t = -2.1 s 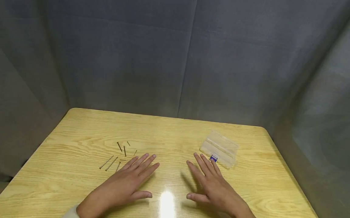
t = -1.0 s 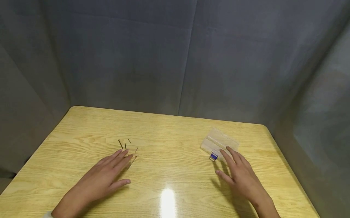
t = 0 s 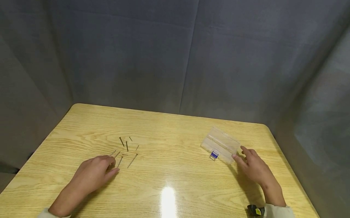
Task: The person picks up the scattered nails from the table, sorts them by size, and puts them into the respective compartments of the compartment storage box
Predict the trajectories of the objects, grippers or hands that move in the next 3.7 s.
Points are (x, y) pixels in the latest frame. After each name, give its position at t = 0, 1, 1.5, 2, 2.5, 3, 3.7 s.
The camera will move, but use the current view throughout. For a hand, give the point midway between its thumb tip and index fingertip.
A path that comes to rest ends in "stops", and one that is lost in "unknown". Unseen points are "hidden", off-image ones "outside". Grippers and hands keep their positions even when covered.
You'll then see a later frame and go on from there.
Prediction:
long nail: (120, 162) (120, 162) (122, 163) (122, 162) (128, 161) (153, 155) (176, 150)
left hand: (120, 167) (119, 165) (118, 164) (118, 165) (124, 163) (147, 155) (169, 149)

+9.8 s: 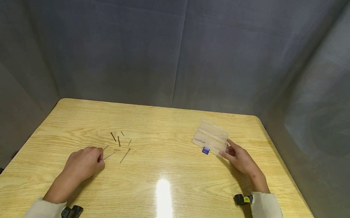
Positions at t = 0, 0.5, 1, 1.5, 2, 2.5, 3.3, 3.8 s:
long nail: (109, 156) (109, 156) (111, 152) (121, 150) (137, 146) (150, 143) (171, 142) (182, 139)
left hand: (105, 159) (106, 159) (108, 156) (117, 153) (132, 148) (144, 144) (164, 141) (175, 137)

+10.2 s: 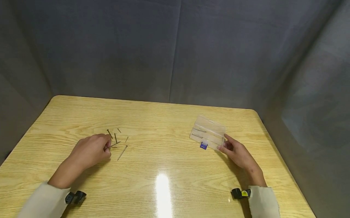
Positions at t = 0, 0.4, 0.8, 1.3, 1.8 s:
long nail: (114, 145) (129, 142) (142, 140) (159, 141) (180, 138)
left hand: (111, 147) (125, 144) (137, 141) (154, 140) (175, 136)

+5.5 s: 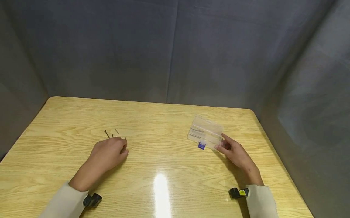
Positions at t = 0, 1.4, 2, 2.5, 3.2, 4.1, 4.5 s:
long nail: hidden (122, 153) (123, 155) (122, 155) (131, 152) (150, 152) (160, 143)
left hand: (128, 148) (118, 155) (118, 157) (118, 158) (127, 155) (146, 148) (157, 141)

